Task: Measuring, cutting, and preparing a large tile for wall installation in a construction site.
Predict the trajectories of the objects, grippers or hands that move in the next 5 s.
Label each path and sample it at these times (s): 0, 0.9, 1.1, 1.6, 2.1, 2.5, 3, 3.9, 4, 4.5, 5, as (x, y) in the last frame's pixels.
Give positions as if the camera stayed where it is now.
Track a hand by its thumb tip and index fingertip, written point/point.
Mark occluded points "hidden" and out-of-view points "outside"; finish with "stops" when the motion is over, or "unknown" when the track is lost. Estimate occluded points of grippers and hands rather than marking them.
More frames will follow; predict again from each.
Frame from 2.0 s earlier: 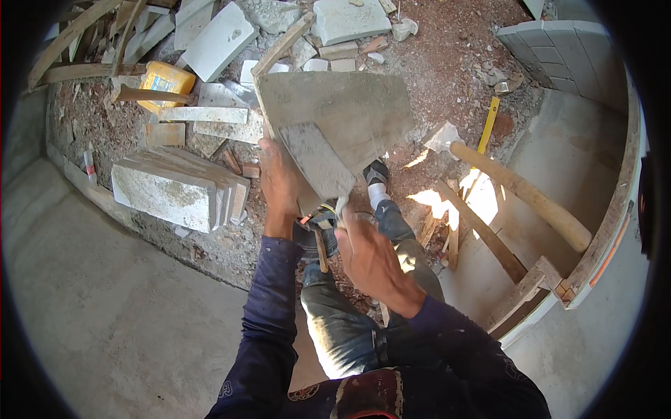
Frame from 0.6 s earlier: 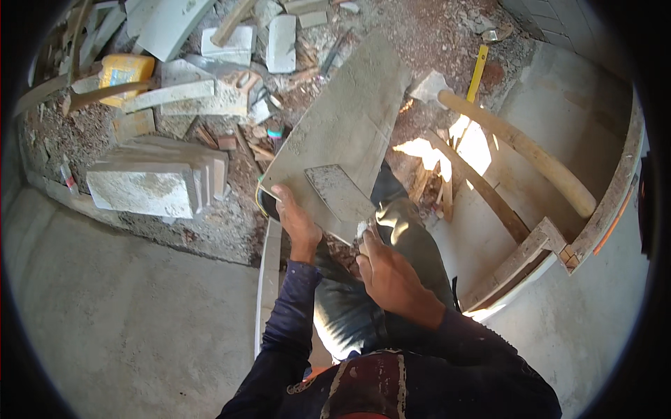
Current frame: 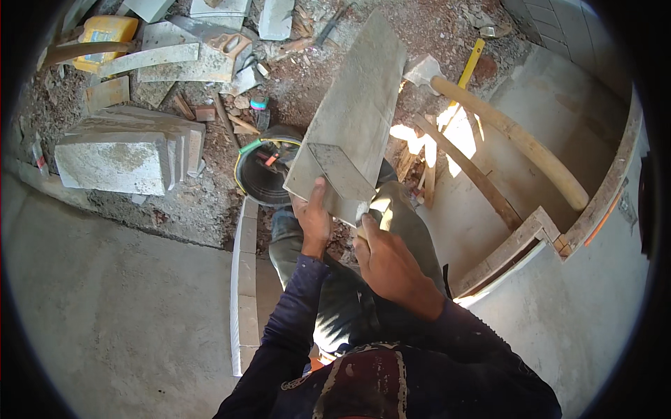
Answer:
long grey-brown flat board: (352, 115) (361, 118) (364, 121) (374, 129) (376, 118) (367, 118) (362, 120) (376, 128) stops
steel trowel with wooden handle: (347, 180) (368, 178) (348, 177) (382, 70) (389, 39) (372, 52) (393, 68) (380, 138) (376, 158) (372, 161) (379, 114)
left hand: (310, 180)/(309, 171) (335, 199)/(328, 178) (340, 203)/(333, 185) (357, 193)/(355, 186) (354, 197)/(351, 190) (341, 220)/(335, 210) (328, 207)/(317, 193) (343, 209)/(341, 199) (340, 211)/(339, 202) (348, 212)/(345, 205) (347, 214)/(344, 206)
right hand: (358, 235)/(364, 214) (378, 232)/(392, 197) (374, 240)/(376, 194) (414, 96)/(398, 68) (416, 53)/(406, 34) (407, 60)/(394, 43) (409, 104)/(410, 77) (383, 191)/(388, 155) (382, 201)/(386, 164) (378, 207)/(383, 164) (386, 154)/(387, 117)

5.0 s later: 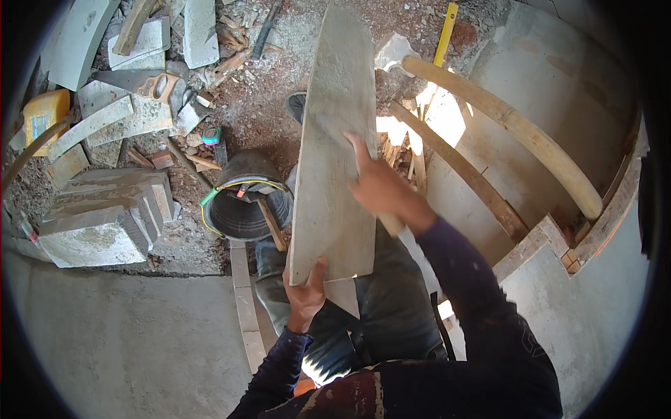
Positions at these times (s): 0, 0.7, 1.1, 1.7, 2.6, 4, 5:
long grey-brown flat board: (335, 152) (334, 149) (333, 148) (347, 144) (345, 150) (332, 144) (344, 141)
steel trowel with wooden handle: (340, 131) (361, 132) (356, 162) (357, 100) (354, 95) (357, 99) (349, 43)
right hand: (357, 179)/(350, 133) (371, 171)/(367, 130) (378, 211)/(374, 166) (371, 160)/(371, 123) (359, 154)/(362, 114) (373, 138)/(369, 101) (357, 82)/(360, 60)

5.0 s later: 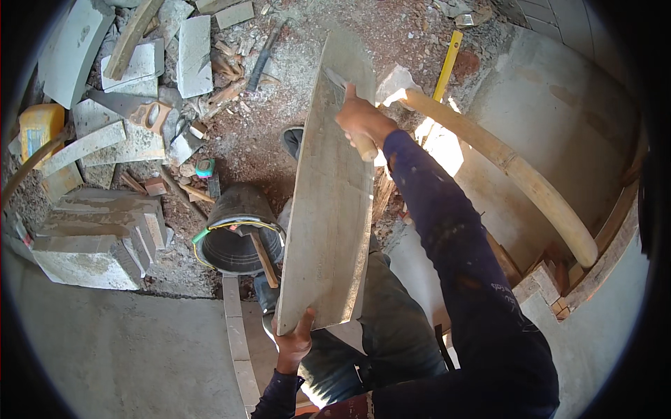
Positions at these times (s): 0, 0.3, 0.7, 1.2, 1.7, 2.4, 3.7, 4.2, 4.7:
steel trowel with wooden handle: (340, 82) (342, 73) (339, 70) (342, 49) (353, 98) (365, 83) (356, 139) (347, 96) (344, 90)
right hand: (346, 126)/(351, 99) (346, 114)/(353, 88) (347, 101)/(353, 71) (344, 71)/(350, 58) (357, 135)/(368, 103) (373, 122)/(378, 99) (364, 168)/(364, 132) (364, 133)/(366, 103) (350, 124)/(355, 91)

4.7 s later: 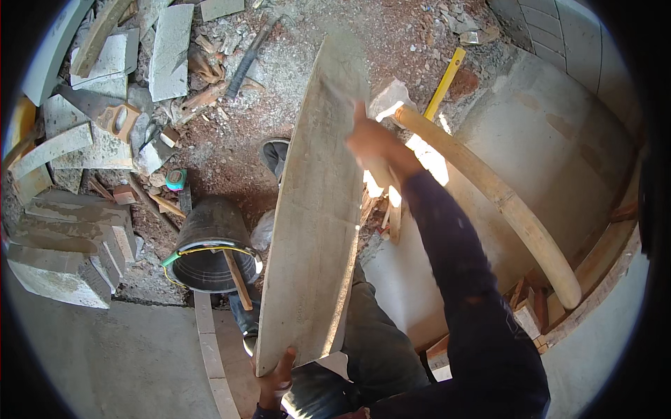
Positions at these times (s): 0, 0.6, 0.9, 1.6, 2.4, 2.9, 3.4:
long grey-brown flat board: (317, 205) (321, 207) (317, 208) (333, 205) (316, 209) (304, 210) (281, 235)
steel trowel with wooden handle: (348, 101) (349, 103) (339, 148) (366, 44) (351, 108) (328, 124) (398, 54)
left hand: (294, 350)/(281, 340) (297, 351)/(285, 341) (294, 351)/(281, 341) (300, 348)/(289, 339) (295, 352)/(283, 343) (272, 364)/(250, 343) (248, 400)/(217, 367)
right hand: (351, 140)/(360, 103) (356, 146)/(367, 111) (346, 203)/(353, 154) (350, 83)/(359, 67) (357, 136)/(360, 118) (364, 145)/(348, 109) (381, 79)/(408, 57)

